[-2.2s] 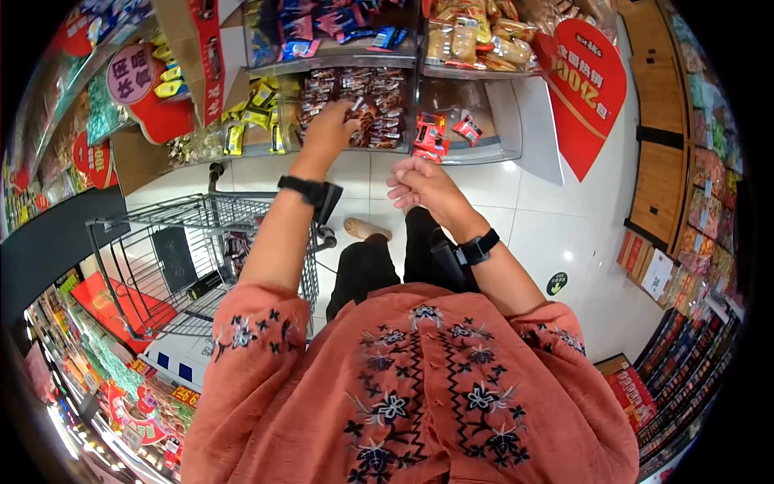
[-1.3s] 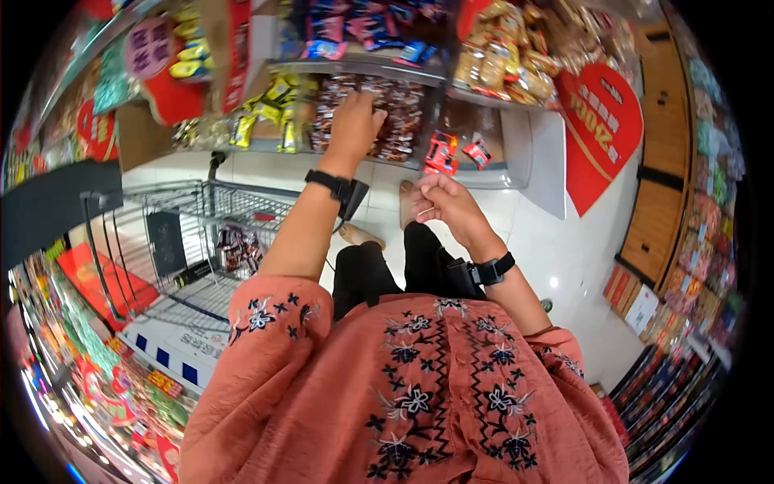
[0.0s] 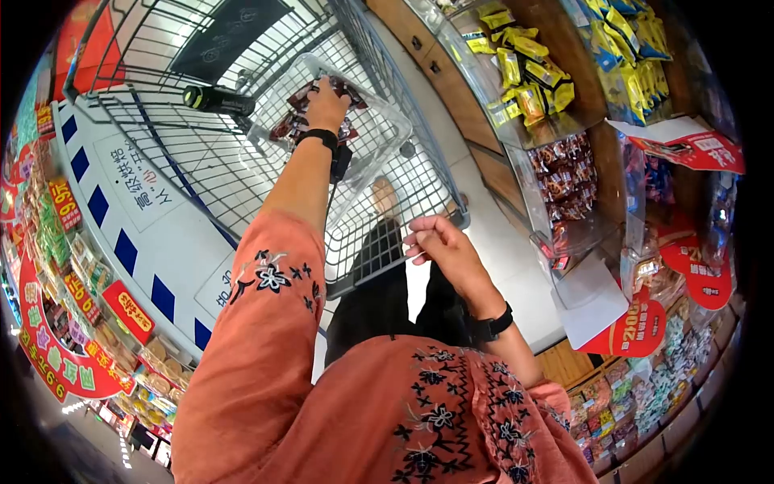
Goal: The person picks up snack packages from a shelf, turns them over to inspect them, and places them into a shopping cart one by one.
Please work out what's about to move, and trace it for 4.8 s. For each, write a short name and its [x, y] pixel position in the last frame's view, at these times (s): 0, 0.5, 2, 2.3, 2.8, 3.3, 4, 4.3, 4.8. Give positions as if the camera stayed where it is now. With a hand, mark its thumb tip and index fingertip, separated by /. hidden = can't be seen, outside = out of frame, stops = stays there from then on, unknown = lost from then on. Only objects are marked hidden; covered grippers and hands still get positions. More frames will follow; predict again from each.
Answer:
brown cookie packet: hidden [312, 100] [654, 361] [658, 345] [655, 356] [664, 358] [661, 349] [655, 339] [675, 338]
left hand: [347, 98]/[323, 79] [319, 106]/[310, 104] [671, 375]/[661, 355] [677, 363]/[669, 347] [673, 348]/[656, 328] [657, 379]/[644, 357] [681, 354]/[668, 322] [677, 321]/[665, 313] [673, 345]/[676, 323]
right hand: [421, 232]/[411, 229] [427, 233]/[416, 229] [674, 353]/[677, 326] [666, 336]/[676, 307] [669, 365]/[668, 351] [677, 354]/[673, 344] [667, 352]/[661, 346] [665, 346]/[658, 341] [655, 409]/[654, 398]

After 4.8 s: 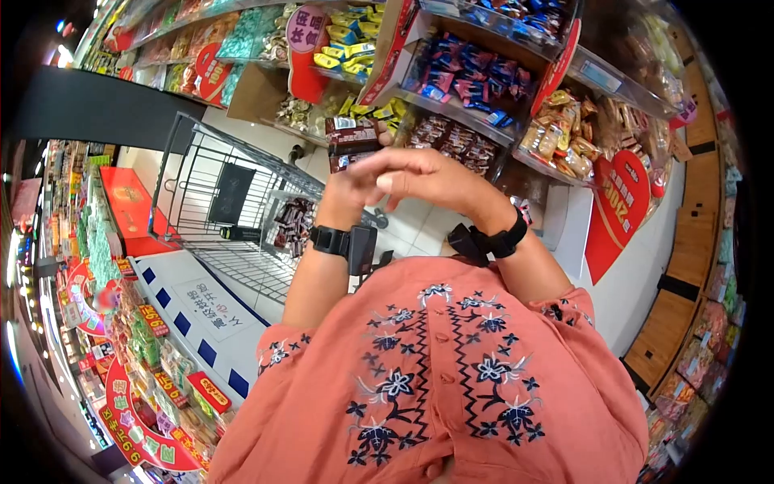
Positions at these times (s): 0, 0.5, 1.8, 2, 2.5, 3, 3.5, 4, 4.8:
brown cookie packet: [354, 142] [352, 159] [456, 149] [463, 159] [463, 173] hidden hidden hidden hidden
brown cookie packet: hidden hidden hidden hidden hidden hidden hidden [292, 200] [278, 209]
left hand: [367, 143]/[384, 133] [367, 143]/[390, 138] [391, 151]/[392, 156] [376, 174]/[378, 179] [360, 193]/[364, 197] [289, 216]/[293, 218] [288, 207]/[284, 207] [297, 199]/[293, 200] [258, 212]/[259, 209]
right hand: [382, 177]/[358, 175] [426, 157]/[410, 159] [465, 145]/[465, 143] [471, 156]/[468, 153] [472, 174]/[471, 169] [406, 184]/[406, 187] [330, 222]/[330, 227] [336, 225]/[336, 229] [285, 183]/[288, 186]

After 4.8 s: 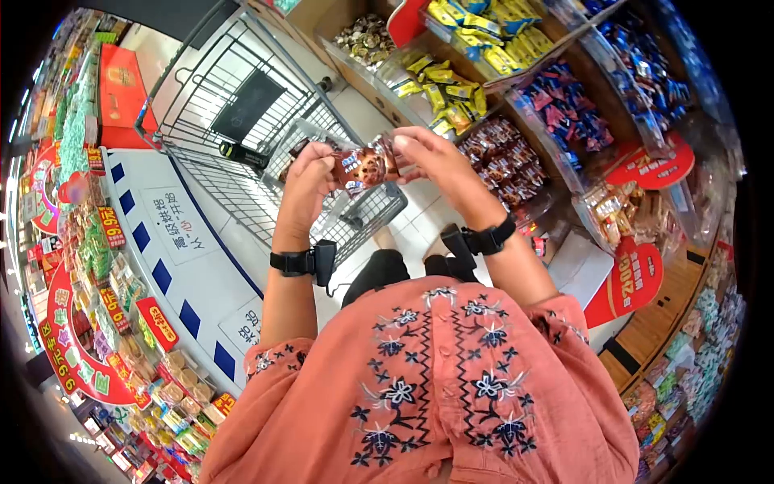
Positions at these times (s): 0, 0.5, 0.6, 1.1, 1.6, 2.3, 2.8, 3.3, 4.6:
brown cookie packet: [365, 166] [446, 166] [456, 163] [491, 168] [498, 186] [501, 206] [531, 177] [496, 184] hidden
left hand: [329, 156]/[332, 153] [412, 143]/[412, 148] [422, 139]/[418, 144] [463, 161]/[456, 163] [472, 169]/[457, 170] [486, 190]/[478, 185] [429, 183]/[423, 183] [399, 201]/[396, 205] [342, 148]/[330, 153]
right hand: [400, 141]/[390, 142] [481, 143]/[474, 152] [492, 143]/[484, 152] [527, 154]/[519, 159] [533, 184]/[526, 186] [525, 212]/[511, 196] [536, 175]/[536, 172] [497, 183]/[500, 178] [377, 204]/[373, 200]

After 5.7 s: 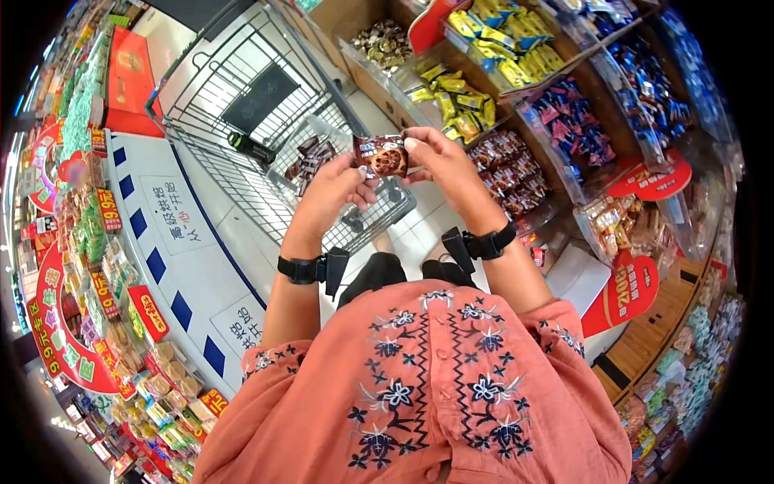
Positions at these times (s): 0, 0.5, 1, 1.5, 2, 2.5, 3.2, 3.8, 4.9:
brown cookie packet: [381, 156] [461, 163] [513, 165] [529, 167] [541, 196] [545, 182] [512, 203] hidden hidden
left hand: [361, 170]/[374, 165] [436, 149]/[434, 149] [490, 142]/[483, 149] [505, 144]/[495, 149] [538, 173]/[530, 180] [489, 158]/[480, 153] [435, 178]/[428, 177] [319, 144]/[319, 149] [314, 150]/[307, 146]
right hand: [412, 141]/[404, 140] [496, 161]/[486, 162] [544, 177]/[538, 186] [552, 196]/[546, 202] [574, 195]/[551, 170] [553, 183]/[551, 180] [515, 207]/[514, 204] [479, 184]/[474, 183] [369, 188]/[365, 193]

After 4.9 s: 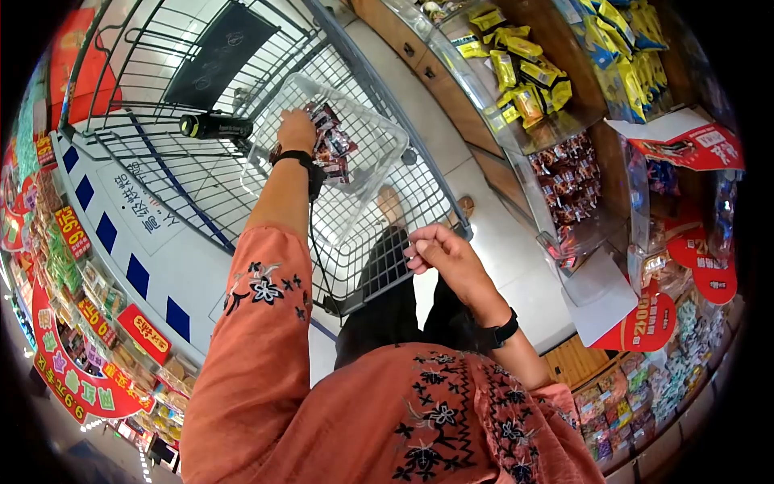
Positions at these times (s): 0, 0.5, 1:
right hand: [421, 242]/[411, 240] [433, 252]/[420, 247] [440, 258]/[427, 254]

